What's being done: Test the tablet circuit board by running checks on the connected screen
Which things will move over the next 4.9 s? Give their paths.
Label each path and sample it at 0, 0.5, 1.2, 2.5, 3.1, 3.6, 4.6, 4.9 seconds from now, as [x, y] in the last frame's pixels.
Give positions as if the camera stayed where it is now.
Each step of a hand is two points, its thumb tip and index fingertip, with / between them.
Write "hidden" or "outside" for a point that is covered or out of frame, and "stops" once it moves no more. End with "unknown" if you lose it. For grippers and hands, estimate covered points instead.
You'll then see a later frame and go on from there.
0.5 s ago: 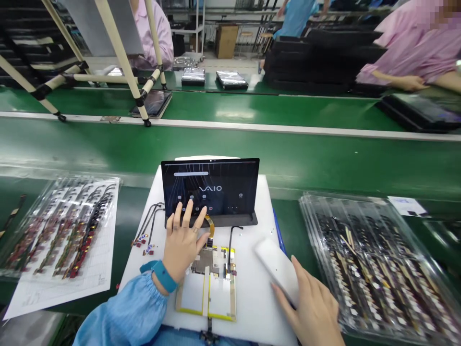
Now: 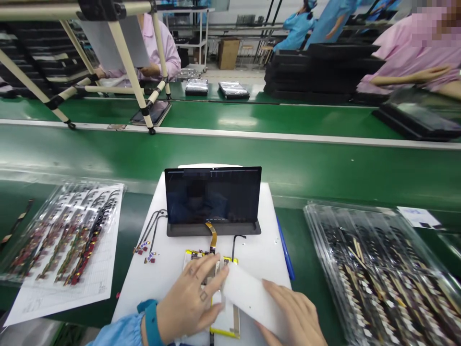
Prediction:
white rectangular block: [256, 301] [243, 304] [244, 293] [244, 298] [243, 296] [232, 291] stops
left hand: [218, 297]/[227, 264] [221, 312]/[220, 271] [213, 307]/[221, 267] [212, 311]/[220, 266] [209, 314]/[219, 266] [215, 313]/[219, 269] stops
right hand: [263, 311]/[265, 283] [260, 312]/[247, 277] [249, 203]/[259, 183] [250, 236]/[247, 237] [250, 241]/[244, 246] [251, 247]/[246, 251] stops

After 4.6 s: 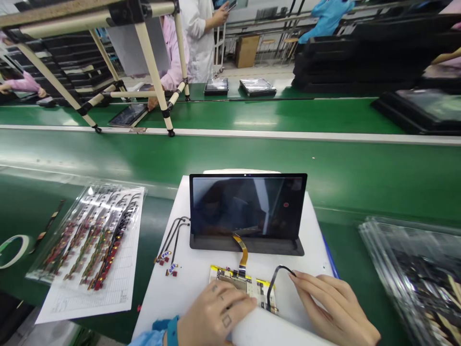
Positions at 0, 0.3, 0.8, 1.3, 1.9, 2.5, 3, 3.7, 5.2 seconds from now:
white rectangular block: [274, 333] [273, 334] outside outside stops
left hand: outside/[257, 301] outside/[259, 300] outside/[236, 309] [194, 220]/[184, 195] [202, 216]/[181, 192] [192, 217]/[181, 197] stops
right hand: [298, 275]/[294, 281] [299, 273]/[294, 280] [300, 274]/[295, 282] [298, 277]/[296, 285] [298, 277]/[295, 285] [296, 276]/[295, 285] [297, 276]/[294, 284] [297, 276]/[292, 283] [305, 282]/[299, 291]

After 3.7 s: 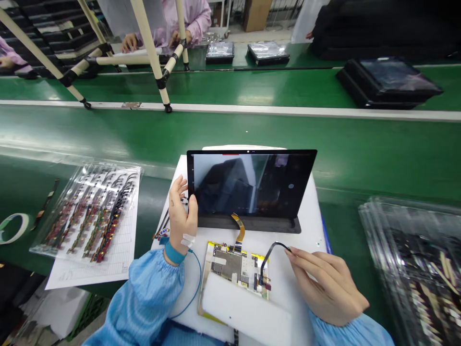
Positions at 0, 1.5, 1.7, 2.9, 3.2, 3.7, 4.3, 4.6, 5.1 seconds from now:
right hand: [292, 251]/[287, 258] [300, 257]/[294, 264] [300, 257]/[293, 263] [301, 254]/[294, 261] [296, 250]/[291, 257] [292, 248]/[289, 257] stops

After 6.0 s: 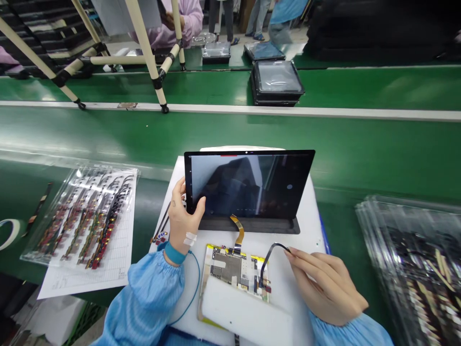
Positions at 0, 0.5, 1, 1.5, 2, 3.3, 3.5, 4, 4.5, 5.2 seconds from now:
left hand: [201, 197]/[186, 177] [190, 196]/[185, 177] [191, 195]/[184, 179] [202, 196]/[185, 178] [187, 194]/[183, 180] [186, 193]/[183, 179] [186, 194]/[183, 179] [186, 194]/[183, 179] [184, 194]/[180, 179] [182, 193]/[179, 179]

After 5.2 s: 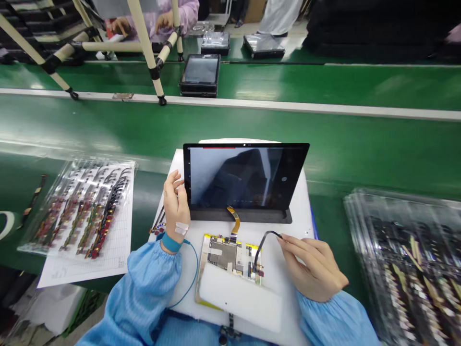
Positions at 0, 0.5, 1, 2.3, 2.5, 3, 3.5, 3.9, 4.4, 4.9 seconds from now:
left hand: [181, 185]/[178, 171] [180, 185]/[179, 171] [180, 187]/[176, 171] [206, 207]/[220, 199] [189, 197]/[199, 185] [187, 193]/[193, 180] [182, 193]/[188, 179] [178, 192]/[184, 179] [179, 191]/[182, 177] [189, 199]/[194, 183]
right hand: [282, 238]/[279, 243] [282, 238]/[279, 244] [283, 238]/[279, 243] [291, 240]/[282, 243] [291, 240]/[284, 245] [291, 241]/[283, 247] [287, 240]/[281, 246] [284, 239]/[278, 246] [281, 237]/[278, 244] [280, 238]/[275, 241]

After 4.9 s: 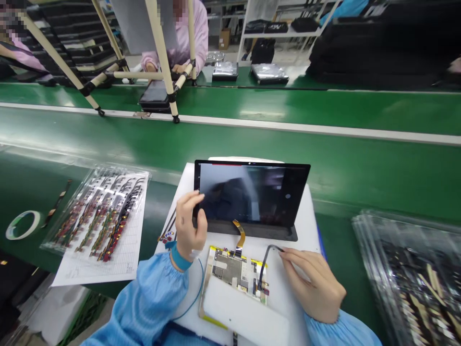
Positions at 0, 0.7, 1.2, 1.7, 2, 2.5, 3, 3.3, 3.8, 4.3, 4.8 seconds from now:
white rectangular block: [245, 312] [260, 314] [261, 298] [267, 299] [270, 299] [265, 299] [259, 300] [260, 303] [260, 305] stops
left hand: [198, 209]/[204, 195] [234, 329]/[245, 283] [226, 307]/[241, 274] unknown
right hand: [285, 255]/[280, 257] [293, 252]/[284, 250] [291, 202]/[309, 178] [293, 229]/[309, 211] [282, 227]/[287, 207] [286, 229]/[281, 215] [289, 229]/[278, 219] [283, 231]/[274, 222] [261, 246]/[255, 224] [268, 249]/[263, 221] [278, 245]/[272, 226]

